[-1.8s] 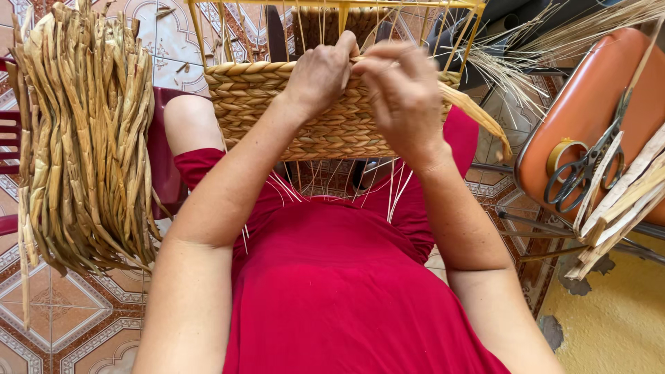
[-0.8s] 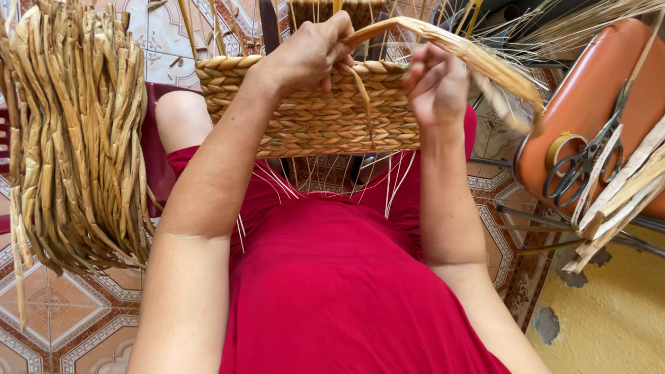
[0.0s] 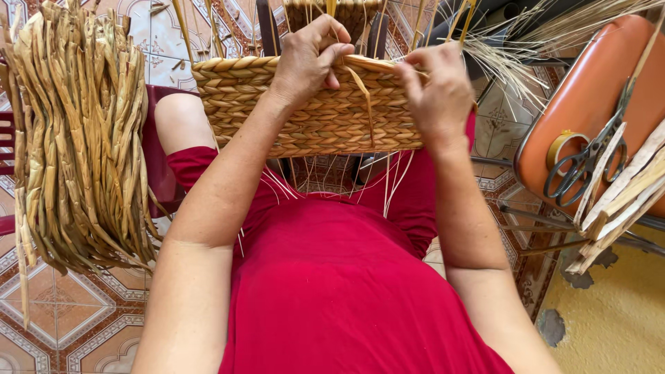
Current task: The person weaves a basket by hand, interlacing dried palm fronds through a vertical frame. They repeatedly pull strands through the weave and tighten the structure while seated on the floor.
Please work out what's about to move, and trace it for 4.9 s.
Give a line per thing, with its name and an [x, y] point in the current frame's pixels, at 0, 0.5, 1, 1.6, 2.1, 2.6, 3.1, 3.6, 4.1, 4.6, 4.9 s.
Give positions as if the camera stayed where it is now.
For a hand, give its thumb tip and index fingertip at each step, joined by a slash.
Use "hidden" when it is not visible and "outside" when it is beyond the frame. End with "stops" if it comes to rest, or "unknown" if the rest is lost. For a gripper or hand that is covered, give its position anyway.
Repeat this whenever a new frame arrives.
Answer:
woven basket on yellow frame: [315, 106] [328, 105] [318, 107] stops
thick dried palm strand: [380, 64] [381, 63] [372, 83] [390, 90] [383, 84] [457, 9] [463, 16] [409, 70] [444, 85] [458, 118] [392, 80]
short dried palm strand: [365, 96] [373, 39] [385, 26] [373, 16] [386, 70] [374, 66] [391, 93] [391, 97] [386, 88] [396, 44] [387, 53]
left hand: [349, 45]/[348, 41] [362, 44]/[357, 50] [349, 53]/[348, 54] [368, 48]/[374, 49] [352, 56]/[352, 31] [364, 46]/[359, 46] [363, 47]/[361, 53] [374, 46]/[377, 48] [363, 49]/[370, 32] [374, 52]/[371, 48] [381, 44]/[380, 40]
right hand: [391, 75]/[407, 70] [388, 51]/[394, 45] [404, 36]/[400, 37] [396, 71]/[406, 69] [400, 109]/[404, 95] [386, 66]/[382, 52] [436, 44]/[425, 51] [427, 78]/[438, 76] [394, 116]/[392, 98] [394, 39]/[387, 33] [396, 53]/[394, 51]

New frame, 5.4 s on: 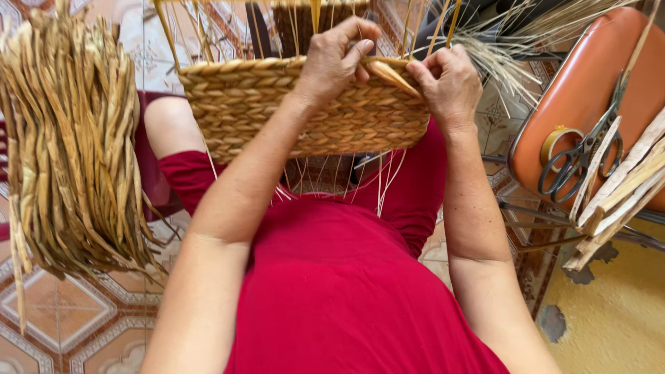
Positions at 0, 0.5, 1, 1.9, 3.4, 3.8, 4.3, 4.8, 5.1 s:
woven basket on yellow frame: [303, 107] [317, 98] [317, 98] [317, 98] [295, 109] stops
thick dried palm strand: [393, 76] [438, 74] [445, 58] [436, 59] [408, 99] [374, 84] [366, 87] [390, 73] [463, 40]
long dried palm strand: hidden hidden hidden hidden [598, 131] [507, 132] [508, 111] [511, 134] [494, 123]
left hand: [372, 37]/[377, 30] [117, 130]/[112, 120] [119, 119]/[113, 124] [82, 128]/[77, 132] [362, 55]/[359, 50] [361, 62]/[356, 61] [354, 62]/[353, 59] [372, 60]/[375, 54] [366, 46]/[362, 45]
right hand: [411, 64]/[428, 72] [487, 99]/[486, 97] [467, 87]/[467, 83] [428, 96]/[425, 92] [534, 92]/[545, 89] [379, 64]/[385, 58] [361, 61]/[371, 58] [406, 75]/[410, 69] [396, 58]/[393, 47]

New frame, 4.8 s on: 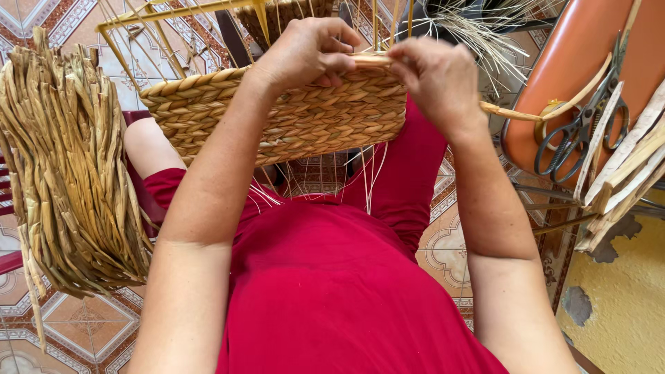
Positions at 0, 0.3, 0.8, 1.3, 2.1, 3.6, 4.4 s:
thick dried palm strand: [374, 61] [447, 16] [421, 69] [441, 43] [392, 60] [383, 65] [464, 126]
long dried palm strand: [504, 111] [484, 102] [495, 123] [443, 118] [450, 129] [466, 66] [415, 7]
left hand: [350, 51]/[352, 44] [343, 37]/[339, 37] [348, 50]/[343, 47] [345, 42]/[341, 45] [364, 42]/[366, 42] [378, 59]/[369, 40] [372, 35]/[365, 33]
right hand: [386, 62]/[390, 55] [371, 46]/[367, 35] [385, 33]/[380, 22] [475, 21]/[462, 25] [412, 67]/[410, 62] [384, 29]/[381, 20] [434, 75]/[428, 75]

